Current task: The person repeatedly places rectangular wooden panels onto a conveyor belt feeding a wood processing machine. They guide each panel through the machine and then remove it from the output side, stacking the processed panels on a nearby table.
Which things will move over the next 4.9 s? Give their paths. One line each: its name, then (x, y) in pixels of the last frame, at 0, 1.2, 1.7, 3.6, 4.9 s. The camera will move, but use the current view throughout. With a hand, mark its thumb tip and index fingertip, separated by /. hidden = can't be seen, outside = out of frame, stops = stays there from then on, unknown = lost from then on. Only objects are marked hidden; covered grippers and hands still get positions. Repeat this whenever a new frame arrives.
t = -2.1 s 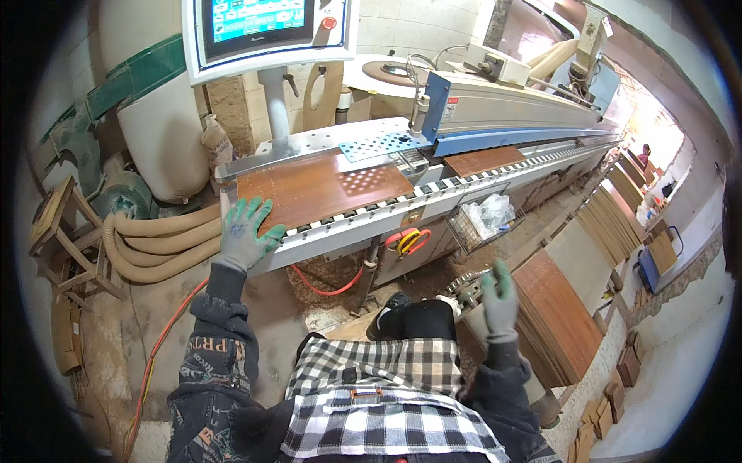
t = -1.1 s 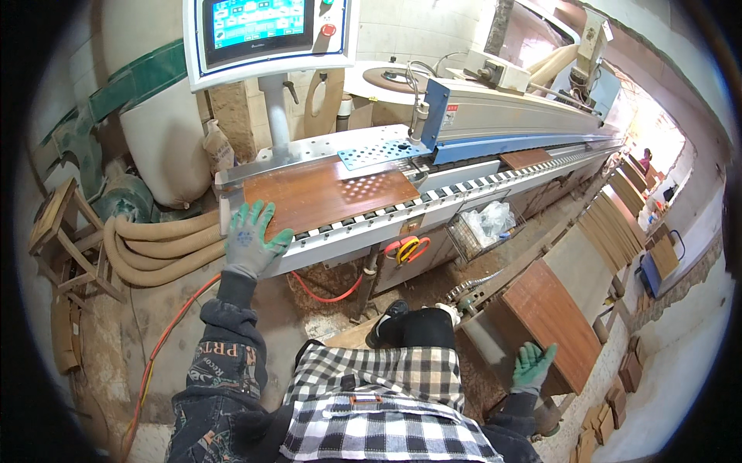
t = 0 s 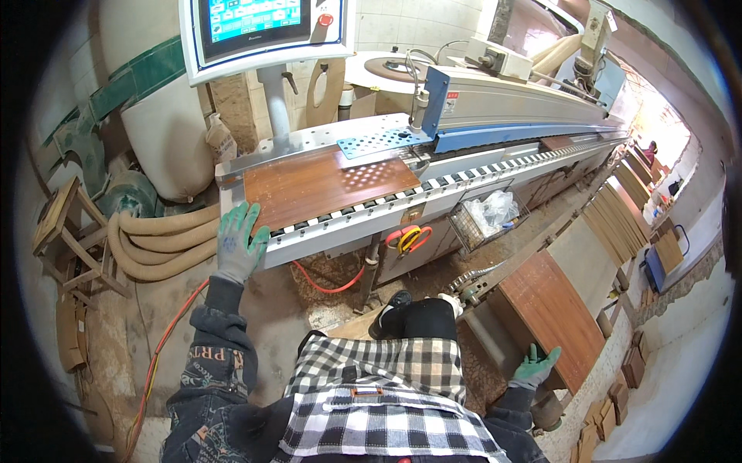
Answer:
brown wooden panel: (329, 186) (387, 173) (576, 149) stops
brown wooden panel: (554, 316) (553, 316) (487, 265) (321, 187) (337, 187)
brown wooden panel: hidden hidden (574, 326) (574, 326) (557, 314)
left hand: (265, 232)/(255, 205) (342, 207)/(326, 182) (343, 263)/(332, 217) (268, 231)/(257, 203) (266, 228)/(259, 208)
right hand: (558, 351)/(553, 344) (565, 358)/(558, 352) (519, 325)/(517, 314) (551, 340)/(537, 337) (563, 355)/(556, 350)

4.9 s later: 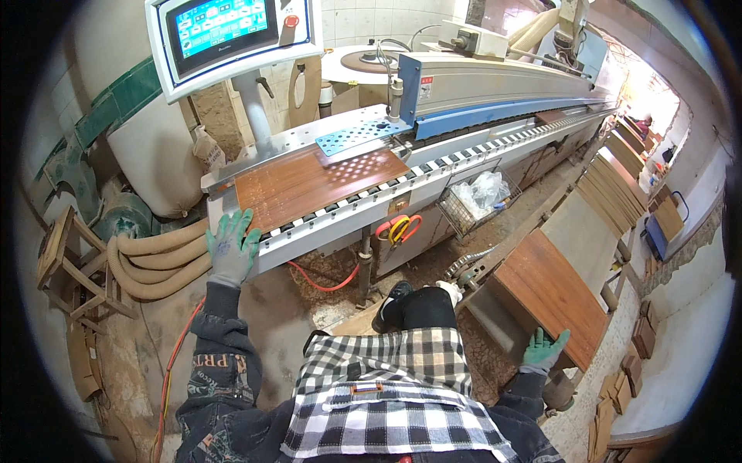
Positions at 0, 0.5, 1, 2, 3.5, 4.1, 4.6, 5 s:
brown wooden panel: (319, 185) (337, 178) (384, 164) (524, 116) (524, 116) (524, 116) (524, 116) hidden
brown wooden panel: (553, 294) (552, 293) (551, 295) (305, 205) (301, 189) (298, 188) (305, 188) (326, 176)
left hand: (255, 234)/(247, 214) (281, 222)/(272, 201) (323, 206)/(309, 182) (263, 258)/(245, 233) (254, 238)/(238, 215) (244, 242)/(237, 220) (246, 240)/(240, 218) (273, 228)/(267, 206)
right hand: (569, 333)/(562, 329) (570, 336)/(560, 329) (567, 338)/(563, 333) (401, 242)/(393, 229) (547, 319)/(536, 317) (550, 323)/(541, 317) (561, 333)/(553, 329) (571, 340)/(558, 332)

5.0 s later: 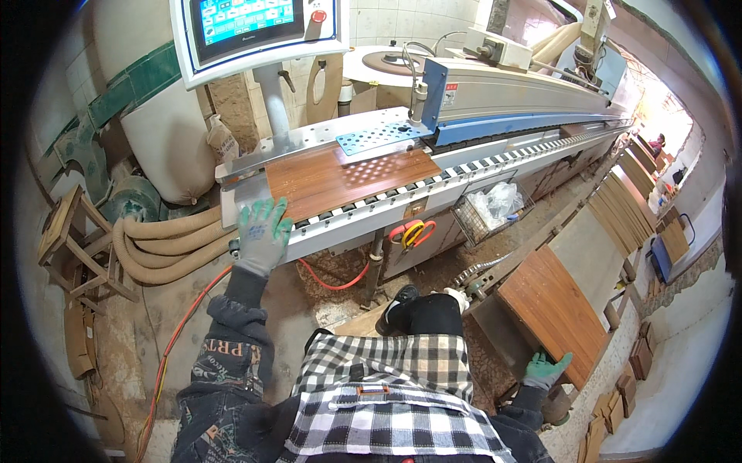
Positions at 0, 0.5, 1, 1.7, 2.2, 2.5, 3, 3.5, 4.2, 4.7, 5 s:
brown wooden panel: (350, 176) (398, 166) (589, 143) (589, 143) (589, 143) (589, 143) (589, 143) (589, 143) (589, 143) (589, 143) hidden
brown wooden panel: (554, 310) (553, 314) (444, 248) (320, 186) (320, 185) (319, 187) (325, 185) (329, 185) (331, 183) (364, 174) (394, 165)
left hand: (287, 223)/(281, 200) (349, 201)/(335, 180) (345, 274)/(330, 231) (291, 227)/(270, 202) (274, 225)/(251, 199) (267, 222)/(246, 194) (272, 225)/(255, 195) (256, 234)/(242, 209) (257, 226)/(250, 207) (308, 208)/(297, 190) (346, 197)/(332, 178)
right hand: (571, 355)/(559, 347) (567, 353)/(561, 346) (484, 301)/(481, 289) (477, 267)/(468, 257) (546, 319)/(570, 309) (542, 320)/(566, 311) (540, 324)/(561, 312) (517, 334)/(512, 332) (548, 336)/(539, 329) (562, 347)/(551, 341) (563, 349)/(556, 342)

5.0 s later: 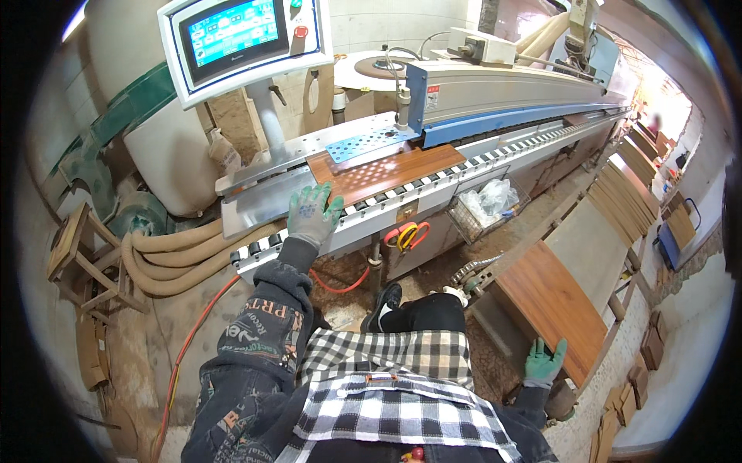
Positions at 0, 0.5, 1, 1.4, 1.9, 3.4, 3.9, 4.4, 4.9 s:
brown wooden panel: (386, 169) (541, 110) (541, 110) (541, 110) (541, 110) (541, 110) (541, 110) (541, 110) hidden
brown wooden panel: (552, 308) (438, 238) (314, 215) (310, 201) (318, 195) stops
clear plastic bag: (497, 198) (497, 198) (497, 198) (497, 198) (496, 203) (511, 177) (500, 194) (511, 210) (505, 192)
left hand: (339, 204)/(325, 186) (346, 284)/(332, 236) (256, 268)/(244, 243) (258, 245)/(248, 222) (284, 242)/(277, 214) (508, 194)/(496, 172) (498, 193)/(501, 194) (441, 223)/(442, 207) (239, 250)/(228, 227)
right hand: (564, 342)/(557, 336) (480, 285)/(465, 279) (350, 238)/(335, 249) (512, 206)/(512, 201) (508, 199)/(517, 188) (525, 188)/(524, 182) (517, 190)/(513, 180) (514, 203)/(514, 204) (522, 240)/(532, 229)

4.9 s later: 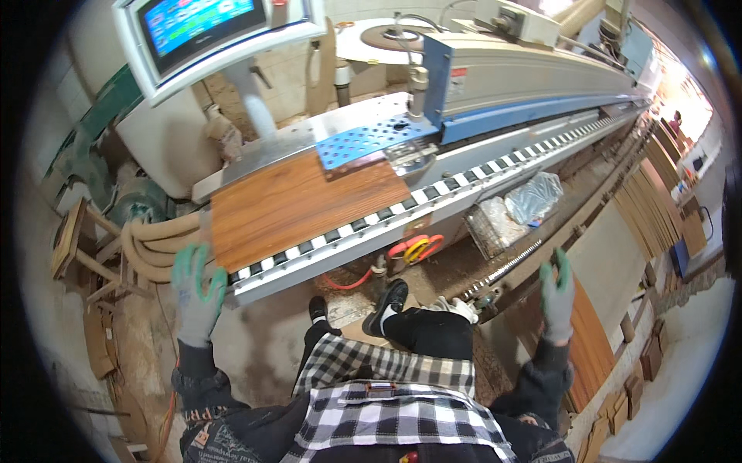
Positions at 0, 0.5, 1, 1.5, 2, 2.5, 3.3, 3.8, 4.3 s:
brown wooden panel: (304, 201) (300, 213) (371, 198) (606, 183) stops
brown wooden panel: (586, 341) (586, 341) (586, 341) (559, 338) (362, 301) (284, 230) (293, 222) (289, 226) (286, 231)
brown wooden panel: hidden hidden hidden hidden (564, 355) (564, 355) (564, 355) (560, 339) (559, 340)
left hand: (219, 274)/(205, 247) (235, 267)/(229, 241) (319, 231)/(307, 202) (308, 240)/(296, 209) (304, 335)/(287, 291) (257, 268)/(242, 239) (254, 256)/(229, 227) (248, 261)/(229, 230) (236, 265)/(229, 241)
right hand: (547, 266)/(559, 251) (545, 344)/(569, 333) (502, 367)/(509, 361) (559, 375)/(559, 368) (431, 310)/(422, 299) (445, 286)/(452, 265) (513, 350)/(526, 341) (553, 360)/(549, 350) (552, 365)/(548, 352)

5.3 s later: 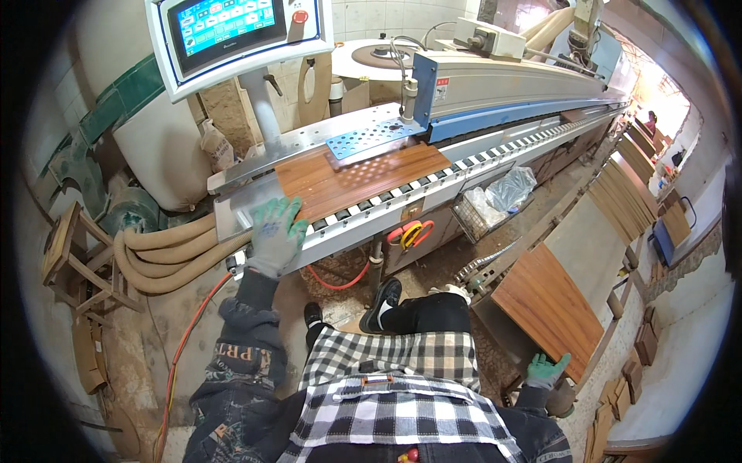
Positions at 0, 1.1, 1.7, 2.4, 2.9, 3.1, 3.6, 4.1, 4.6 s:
brown wooden panel: (361, 176) (553, 121) stops
brown wooden panel: (548, 307) (325, 229) (316, 191) (317, 191) (316, 191) (318, 192) (318, 190) (340, 184) (364, 174)
left hand: (302, 225)/(294, 201) (279, 288)/(266, 255) (278, 237)/(264, 211) (273, 239)/(258, 213) (267, 241)/(254, 213) (252, 251)/(242, 224) (252, 247)/(244, 223) (279, 234)/(270, 210) (312, 220)/(300, 197)
right hand: (568, 355)/(557, 350) (392, 244)/(379, 243) (522, 305)/(549, 287) (521, 323)/(508, 322) (545, 331)/(540, 326) (545, 332)/(541, 326) (555, 338)/(548, 334) (565, 351)/(553, 347) (567, 353)/(556, 347)

